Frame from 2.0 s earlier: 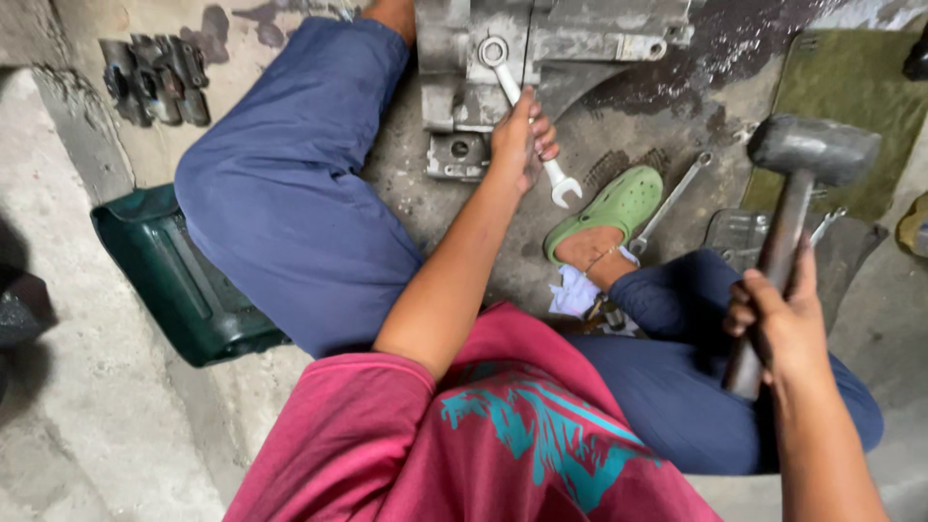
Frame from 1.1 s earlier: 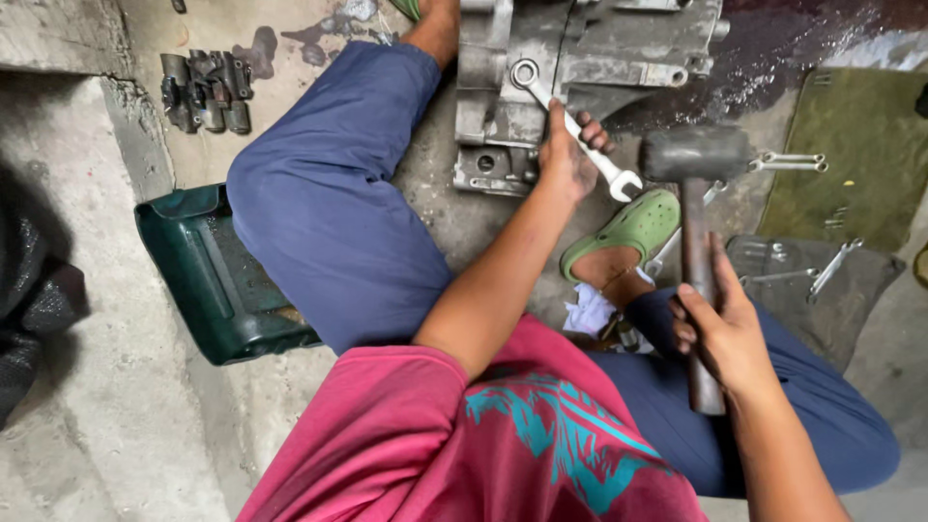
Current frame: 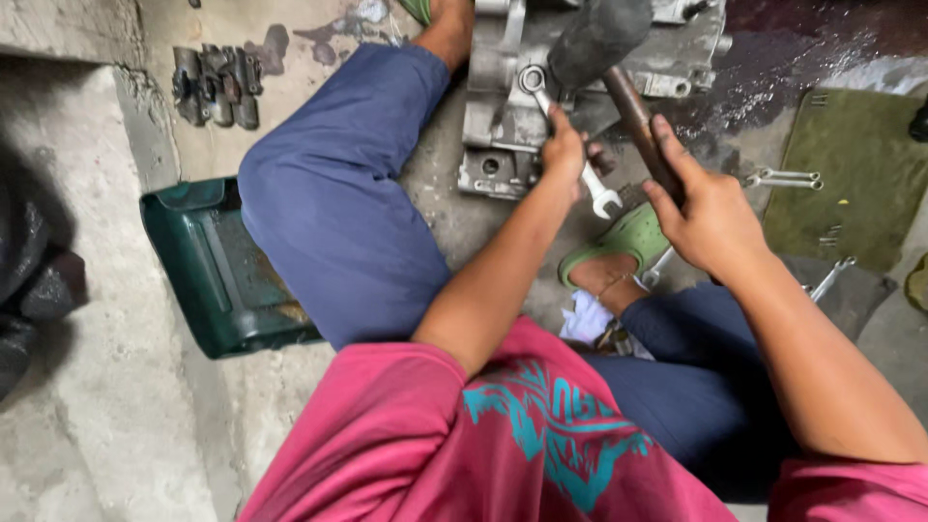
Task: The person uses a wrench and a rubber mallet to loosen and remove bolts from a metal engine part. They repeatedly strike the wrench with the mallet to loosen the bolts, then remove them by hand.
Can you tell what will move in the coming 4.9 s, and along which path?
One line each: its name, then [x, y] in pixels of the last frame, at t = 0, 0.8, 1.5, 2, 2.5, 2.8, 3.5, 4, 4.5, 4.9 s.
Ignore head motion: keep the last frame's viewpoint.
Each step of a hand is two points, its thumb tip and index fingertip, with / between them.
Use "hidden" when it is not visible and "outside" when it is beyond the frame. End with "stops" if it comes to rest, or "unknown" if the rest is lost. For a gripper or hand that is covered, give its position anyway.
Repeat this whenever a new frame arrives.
black rubber mallet: [635, 116] [633, 109] [591, 106] [593, 104] [591, 106] [584, 101] [701, 195] [724, 239] [684, 244] [721, 250]
left hand: [552, 97]/[591, 130] [606, 121]/[601, 123] [556, 189]/[581, 153] [575, 167]/[585, 144] [582, 165]/[580, 147] [581, 160]/[585, 135] [590, 169]/[568, 157] [591, 158]/[567, 157] stops
right hand: [647, 192]/[662, 120] [644, 178]/[646, 124] [628, 172]/[611, 113] [627, 169]/[616, 108] [617, 179]/[610, 114] [618, 170]/[604, 107] [684, 247]/[717, 191] [710, 289]/[738, 233] [679, 297]/[697, 241] [702, 301]/[726, 247]

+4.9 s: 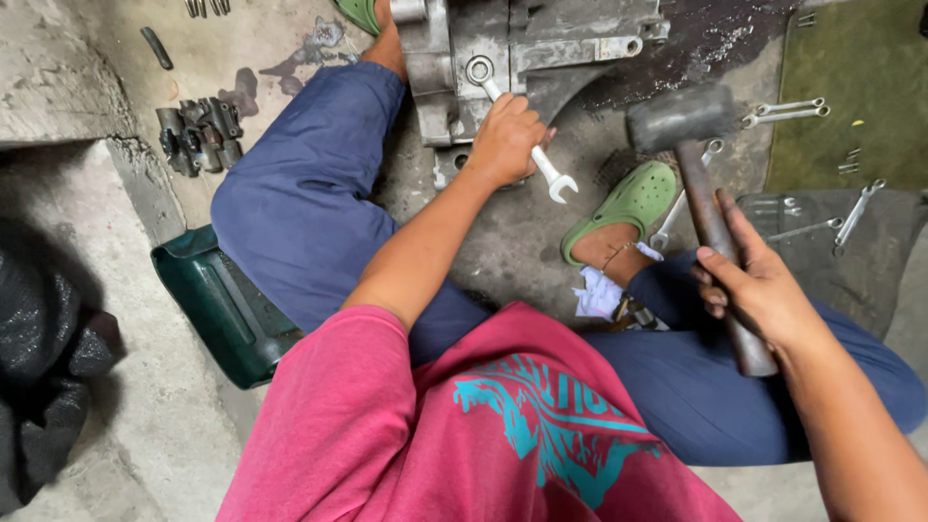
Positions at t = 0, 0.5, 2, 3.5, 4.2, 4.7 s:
large silver combination wrench: [521, 129] [521, 131] [550, 80] outside outside outside
black rubber mallet: [705, 203] [708, 227] [704, 184] [605, 98] [628, 70] [746, 77]
left hand: [554, 136]/[533, 144] [550, 138]/[529, 145] [569, 98]/[561, 88] [689, 12]/outside [548, 1]/outside outside
right hand: [693, 259]/[712, 198] [684, 282]/[711, 220] [681, 236]/[717, 188] [577, 162]/[626, 115] [588, 137]/[644, 82] [686, 129]/[752, 99]

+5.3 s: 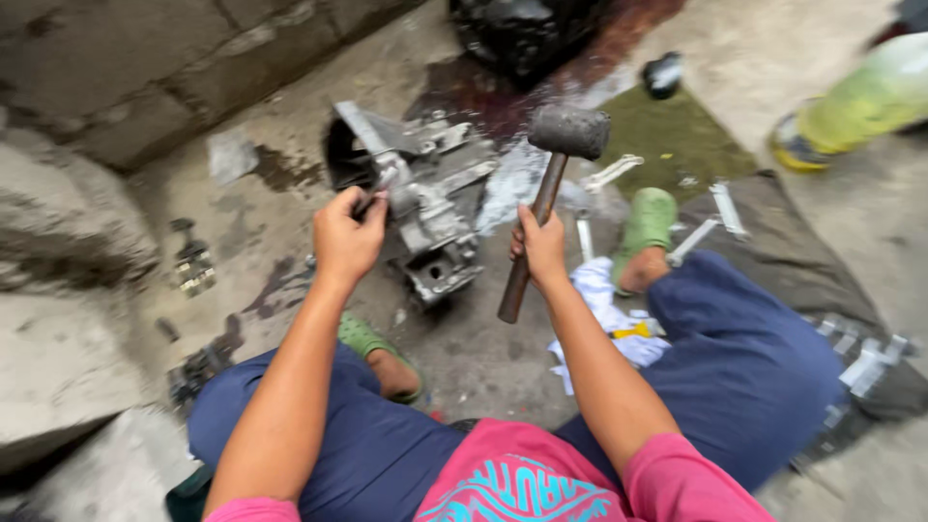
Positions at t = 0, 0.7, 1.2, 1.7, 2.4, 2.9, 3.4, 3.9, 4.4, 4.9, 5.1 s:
large silver combination wrench: [352, 218] [414, 235] [446, 284] [405, 285] [469, 224] [468, 231] [470, 230] [477, 227] [472, 222] [469, 209] [470, 200]
black rubber mallet: [548, 188] [485, 270] [562, 130] [499, 281] [544, 251] [536, 248] [536, 243] [543, 230] [543, 222] [541, 197] [533, 175]
left hand: [382, 194]/[364, 216] [459, 237]/[431, 246] [486, 297]/[459, 300] [450, 308]/[416, 305] [507, 224]/[486, 229] [496, 242]/[493, 235] [493, 249]/[492, 239] [512, 234]/[492, 226] [506, 233]/[478, 224] [510, 211]/[481, 183] [417, 146]/[393, 135]
right hand: [519, 204]/[522, 214] [473, 281]/[474, 270] [545, 149]/[552, 150] [481, 311]/[487, 316] [518, 264]/[523, 275] [517, 242]/[515, 255] [513, 244]/[513, 253] [523, 219]/[527, 232] [521, 219]/[525, 232] [516, 194]/[521, 208] [509, 176]/[517, 188]

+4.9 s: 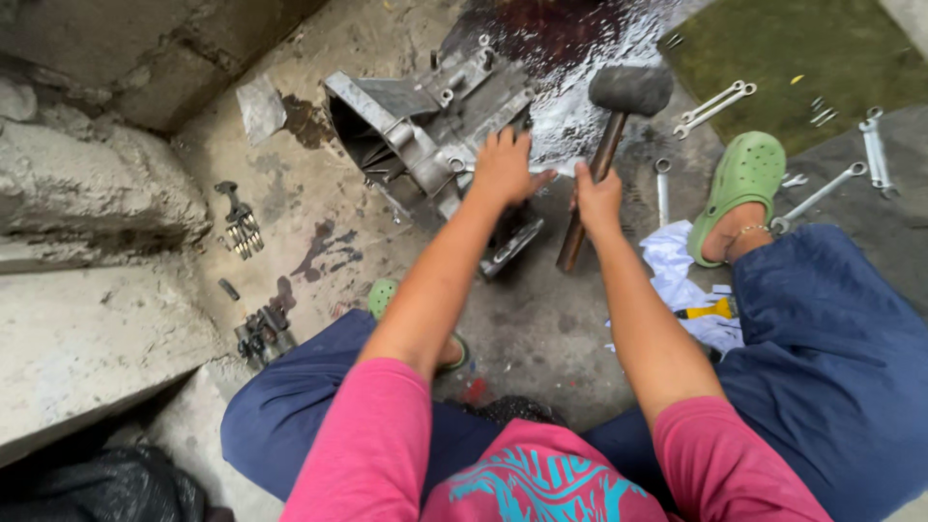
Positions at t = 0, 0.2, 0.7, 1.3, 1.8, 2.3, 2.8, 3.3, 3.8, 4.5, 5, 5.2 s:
large silver combination wrench: [512, 167] [513, 155] [506, 151] [488, 147] [477, 137] [485, 150] [484, 141] [480, 140] [474, 135] [476, 140] [486, 139] [484, 137]
black rubber mallet: [606, 148] [597, 118] [587, 114] [572, 120] [558, 106] [567, 101] [563, 82] [561, 77] [560, 61] [561, 73] [620, 192] [580, 187]
grey metal gearbox housing: [438, 145] [439, 147] [435, 153] [416, 151] [404, 143] stops
left hand: [563, 169]/[527, 132] [443, 92]/[414, 79] [386, 115]/[361, 110] [348, 111]/[334, 113] [487, 167]/[467, 122] [506, 155]/[497, 144] [506, 143]/[493, 131] [506, 122]/[492, 140] [499, 111]/[489, 135] [499, 117]/[492, 140] stops
right hand: [573, 146]/[579, 163] [564, 122]/[574, 136] [557, 111]/[566, 122] [545, 113]/[553, 124] [533, 124]/[540, 132] [541, 130]/[552, 141] [538, 103]/[549, 113] [534, 91]/[544, 96] [529, 83]/[539, 89] [528, 98]/[543, 102] [571, 185]/[580, 179] [561, 202]/[571, 180]

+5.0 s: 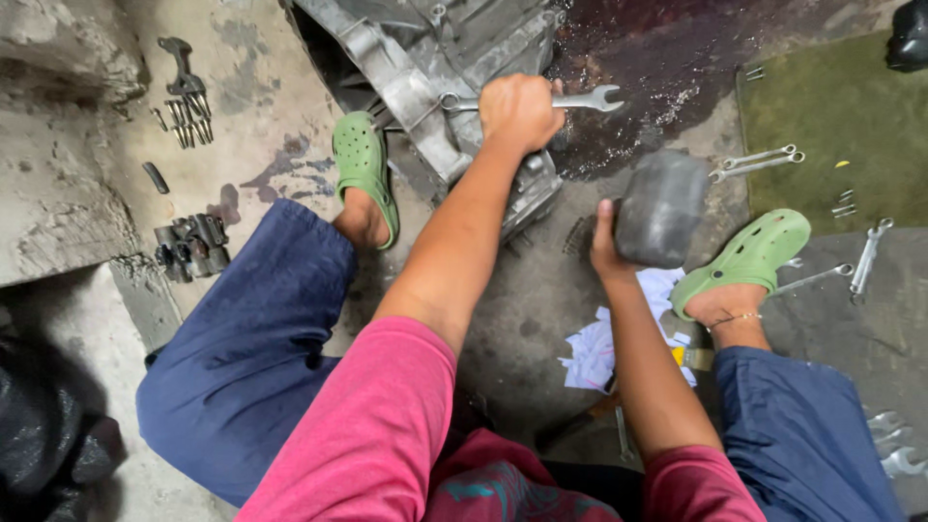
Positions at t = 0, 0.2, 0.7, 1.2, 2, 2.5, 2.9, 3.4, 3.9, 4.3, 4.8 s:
large silver combination wrench: [531, 101] [530, 98] [527, 100] [523, 100] [522, 108] [524, 108] [521, 106] [522, 90] [517, 118] [522, 104] [523, 113]
black rubber mallet: [650, 218] [607, 192] [591, 247] [605, 168] [607, 251] [567, 222] [601, 255] [654, 228] [625, 196] [639, 181] [619, 185]
left hand: [562, 85]/[539, 106] [559, 85]/[540, 105] [555, 92]/[538, 106] [558, 85]/[538, 103] [553, 93]/[534, 109] [556, 91]/[539, 104] [553, 90]/[538, 102] [548, 82]/[532, 100] [552, 114]/[532, 125] [555, 102]/[541, 107] [555, 114]/[541, 117]
right hand: [603, 190]/[614, 186] [581, 200]/[600, 180] [572, 190]/[579, 190] [575, 183]/[598, 155] [565, 199]/[574, 193] [568, 201]/[574, 199] [574, 206]/[580, 203] [604, 208]/[609, 210] [578, 200]/[586, 187] [583, 191]/[589, 198] [578, 200]/[585, 201]

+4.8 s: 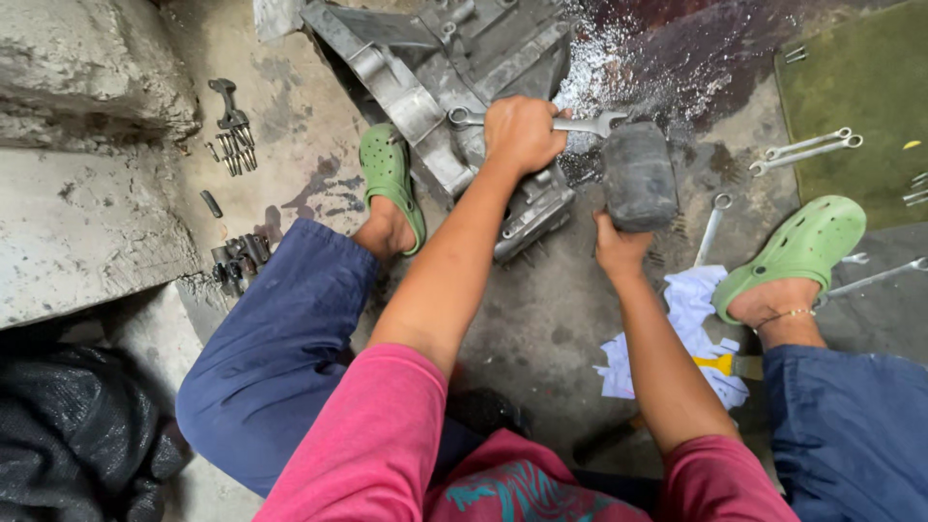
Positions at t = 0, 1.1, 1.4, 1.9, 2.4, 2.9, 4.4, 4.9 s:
large silver combination wrench: [536, 122] [537, 114] [537, 112] [541, 108] [547, 98] [597, 240] [556, 128] [613, 123]
black rubber mallet: [635, 188] [602, 209] [620, 210] [721, 158] [643, 217] [643, 283] [643, 283] hidden
grey metal gearbox housing: [450, 99] [450, 99] [450, 99] [450, 99] [450, 99] [450, 99] [467, 114] [487, 149]
left hand: [569, 120]/[555, 124] [564, 106]/[553, 114] [567, 113]/[556, 114] [570, 108]/[563, 109] [564, 106]/[559, 103] [599, 254]/[596, 243] unknown
right hand: [599, 204]/[606, 204] [577, 190]/[602, 167] [582, 209]/[595, 202] [673, 188]/[677, 203] [625, 223]/[638, 237] [708, 193]/[682, 190] [523, 173]/[548, 167] [600, 150]/[622, 145]

